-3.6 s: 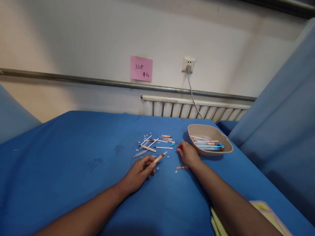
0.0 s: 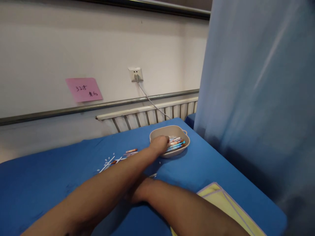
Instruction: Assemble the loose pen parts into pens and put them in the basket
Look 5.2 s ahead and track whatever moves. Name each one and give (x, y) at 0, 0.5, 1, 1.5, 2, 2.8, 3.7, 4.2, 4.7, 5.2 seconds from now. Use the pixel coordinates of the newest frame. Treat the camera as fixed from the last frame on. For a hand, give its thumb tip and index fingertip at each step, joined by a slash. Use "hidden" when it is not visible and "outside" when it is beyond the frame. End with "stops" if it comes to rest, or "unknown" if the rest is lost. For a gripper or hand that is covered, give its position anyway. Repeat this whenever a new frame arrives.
white ink refill: (129, 170) (129, 170) (129, 170) (130, 177) (135, 167) (132, 166) (128, 174) (128, 176) (125, 179) (125, 180)
translucent greyish-pink lower pen barrel: hidden (106, 191) (106, 191) (108, 189) (101, 191) hidden (98, 202) stops
left hand: (170, 145)/(168, 144) (97, 177)/(98, 177) (96, 196)/(102, 191) (106, 197)/(112, 187) (105, 190)/(109, 185) (135, 193)/(135, 194) (106, 192)/(108, 195) (108, 195)/(110, 196) (108, 196)/(109, 197) (108, 197)/(109, 196)
right hand: (117, 198)/(106, 200) (126, 181)/(124, 183) (134, 180)/(130, 170) (135, 178)/(134, 175) (138, 173)/(137, 172) (130, 167)/(134, 166) (127, 167)/(129, 172) (126, 169)/(128, 174) (121, 176)/(124, 179) (121, 177)/(122, 181)

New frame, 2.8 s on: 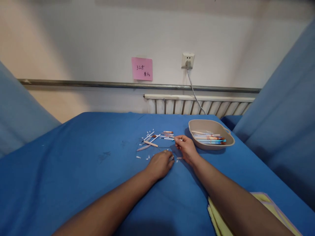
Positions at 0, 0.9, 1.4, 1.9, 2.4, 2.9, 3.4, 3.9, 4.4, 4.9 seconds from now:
white ink refill: (172, 139) (171, 144) (170, 145) (169, 146) (168, 147) (169, 146) (170, 146) (170, 146) (170, 145) (167, 146)
left hand: (173, 161)/(172, 162) (157, 150)/(155, 153) (158, 152)/(157, 154) (158, 153)/(157, 154) (158, 154)/(156, 153) (158, 154)/(159, 150) (158, 153)/(158, 151) (158, 153)/(157, 151) (157, 152)/(157, 153) (157, 149)/(158, 152)
right hand: (175, 139)/(175, 140) (175, 138)/(173, 142) (174, 139)/(172, 144) (170, 142)/(169, 146) (170, 143)/(169, 147) (171, 143)/(170, 146) (172, 143)/(172, 145) (172, 143)/(172, 145) (172, 143)/(172, 145) (168, 144)/(169, 147)

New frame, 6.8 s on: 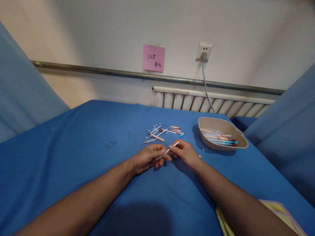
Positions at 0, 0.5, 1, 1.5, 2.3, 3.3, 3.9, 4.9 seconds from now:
white ink refill: (171, 148) (172, 147) (173, 145) (181, 139) (181, 139) (182, 138) (182, 137) (186, 136)
translucent greyish-pink lower pen barrel: (160, 157) (160, 157) (160, 156) (160, 153) (155, 145) hidden hidden hidden
left hand: (168, 150)/(168, 155) (167, 149)/(169, 154) (167, 148)/(168, 152) (167, 147)/(165, 151) (162, 149)/(161, 149) (161, 157)/(162, 158) (166, 148)/(166, 146) (180, 161)/(182, 161)
right hand: (169, 147)/(172, 151) (173, 144)/(175, 148) (174, 141)/(174, 144) (183, 135)/(183, 139) (182, 135)/(182, 139) (183, 134)/(183, 138) (183, 132)/(182, 136) (188, 130)/(187, 135)

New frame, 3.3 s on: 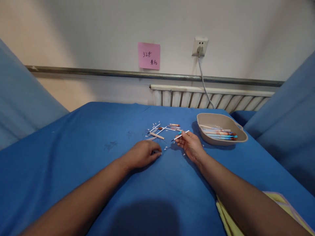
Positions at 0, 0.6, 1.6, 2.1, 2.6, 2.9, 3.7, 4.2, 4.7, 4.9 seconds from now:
white ink refill: (181, 135) (180, 134) (185, 132) (179, 136) (178, 136) (178, 136) (174, 138) (180, 133) stops
translucent greyish-pink lower pen barrel: hidden hidden hidden (154, 145) (155, 143) (155, 143) (155, 143) (159, 145) (164, 148) (164, 148)
left hand: (160, 155)/(162, 155) (165, 145)/(165, 144) (179, 157)/(182, 157) (167, 146)/(164, 147) (167, 144)/(164, 147) (168, 144)/(165, 148) (167, 144)/(165, 145) (161, 139)/(167, 146) (166, 144)/(167, 149) (166, 144)/(167, 150)
right hand: (181, 131)/(181, 135) (181, 129)/(180, 133) (186, 127)/(185, 131) (181, 131)/(179, 134) (179, 131)/(179, 135) (179, 132)/(178, 135) (170, 139)/(171, 142) (177, 132)/(176, 136) stops

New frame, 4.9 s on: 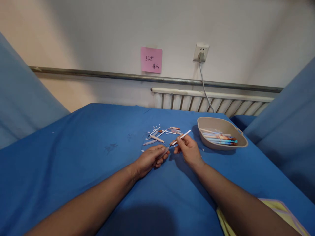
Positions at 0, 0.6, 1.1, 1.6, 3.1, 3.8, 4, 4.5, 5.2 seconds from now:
white ink refill: (181, 138) (177, 141) (172, 146) (171, 150) (170, 144) (175, 153) (175, 155) (175, 156) (175, 158)
translucent greyish-pink lower pen barrel: (164, 151) (164, 154) (164, 158) (164, 158) (160, 155) (166, 157) (166, 157) (166, 157) (168, 159)
pink patterned upper pen barrel: (200, 157) (200, 157) hidden hidden (186, 145) (185, 151) (185, 152) (186, 154) (184, 157)
left hand: (167, 148)/(168, 154) (168, 149)/(168, 155) (169, 151)/(170, 156) (169, 152)/(173, 154) (168, 150)/(166, 153) (171, 156)/(169, 161) (170, 158)/(168, 162) (172, 159)/(171, 155) (172, 160)/(174, 160)
right hand: (178, 138)/(176, 141) (174, 142)/(172, 144) (179, 137)/(176, 135) (174, 142)/(171, 143) (186, 147)/(185, 146) (187, 152)/(183, 151) (186, 153)/(182, 153) (182, 157)/(181, 156) (180, 160)/(178, 160)

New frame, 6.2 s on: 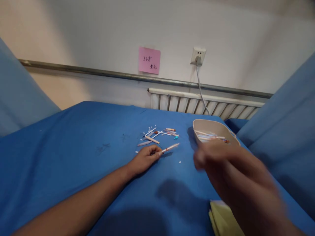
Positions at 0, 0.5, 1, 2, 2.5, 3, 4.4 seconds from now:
translucent greyish-pink lower pen barrel: (163, 151) (161, 151) (163, 151) (162, 162) (162, 161) (163, 160) (162, 163)
pink patterned upper pen barrel: (173, 146) (171, 144) (172, 145) (171, 160) (172, 159) (173, 159) hidden
left hand: (164, 153)/(162, 157) (163, 151)/(162, 155) (164, 153)/(162, 157) (166, 166)/(168, 160) (168, 165)/(166, 161) (167, 163)/(163, 164) (164, 156)/(165, 156)

